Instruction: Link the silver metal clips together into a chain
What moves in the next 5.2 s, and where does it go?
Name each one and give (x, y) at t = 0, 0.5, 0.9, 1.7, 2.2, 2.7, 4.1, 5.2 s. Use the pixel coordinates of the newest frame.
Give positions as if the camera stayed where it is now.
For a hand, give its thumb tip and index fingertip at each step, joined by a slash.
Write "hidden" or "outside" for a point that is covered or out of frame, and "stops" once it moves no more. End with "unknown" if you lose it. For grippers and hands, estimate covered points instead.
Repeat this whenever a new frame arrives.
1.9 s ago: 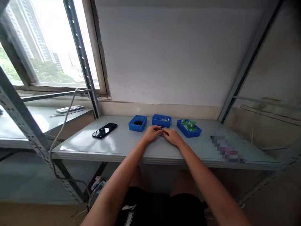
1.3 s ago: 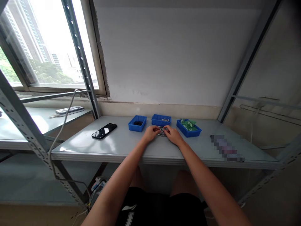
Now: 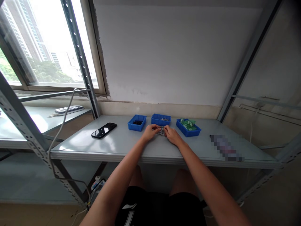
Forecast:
small silver metal clip: (161, 127) (161, 128) (164, 119) hidden hidden hidden hidden hidden
small silver metal clip: hidden hidden hidden (167, 126) (159, 127) stops
left hand: (161, 129)/(161, 129) (161, 129)/(162, 129) (155, 130)/(155, 129) (154, 130)/(155, 130) (157, 129)/(158, 129) stops
right hand: (164, 130)/(164, 132) (163, 132)/(162, 132) (165, 122)/(163, 120) (168, 126)/(166, 125) (162, 129)/(160, 127) stops

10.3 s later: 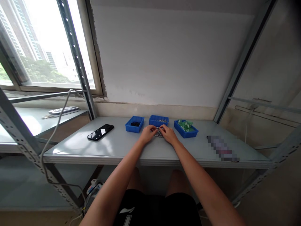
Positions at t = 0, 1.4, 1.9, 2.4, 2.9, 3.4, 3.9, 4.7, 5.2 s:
right hand: (160, 129)/(159, 129) (159, 129)/(159, 130) (160, 130)/(159, 131) (161, 129)/(159, 130) (161, 128)/(159, 129) (160, 130)/(158, 129) (161, 131)/(158, 132) (171, 127)/(170, 122) (168, 130)/(165, 129)

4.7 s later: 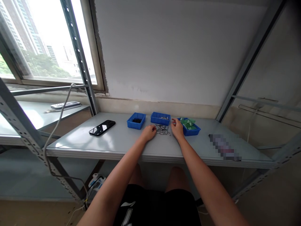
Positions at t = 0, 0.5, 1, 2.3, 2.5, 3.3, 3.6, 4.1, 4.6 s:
small silver metal clip: hidden (167, 126) (162, 125) (160, 135) stops
left hand: (155, 130)/(156, 131) (156, 132)/(157, 132) (156, 127)/(156, 128) (155, 137)/(157, 139) (154, 136)/(156, 139) (157, 136)/(158, 138) stops
right hand: (172, 124)/(171, 119) (170, 126)/(167, 125) (166, 126)/(164, 126) (163, 135)/(161, 136) (163, 135)/(162, 137) (159, 139)/(158, 141) (159, 138)/(157, 140) (162, 136)/(161, 136) (162, 137)/(161, 141)

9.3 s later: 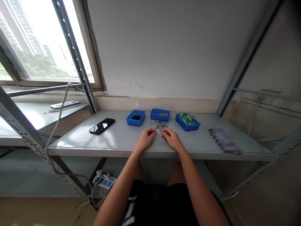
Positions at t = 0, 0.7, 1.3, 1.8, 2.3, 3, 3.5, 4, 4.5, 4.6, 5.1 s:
small silver metal clip: (159, 131) (159, 131) (161, 131) (158, 132) (157, 133) (160, 130) (161, 131) (158, 132) (158, 121) (160, 113) hidden
right hand: (163, 132)/(161, 133) (162, 133)/(160, 135) (164, 131)/(162, 132) (161, 134)/(160, 137) (160, 136)/(159, 139) (163, 132)/(161, 133) (164, 131)/(162, 131) (161, 135)/(159, 137) (162, 122)/(161, 124) (163, 116)/(162, 117) (170, 121)/(168, 120)

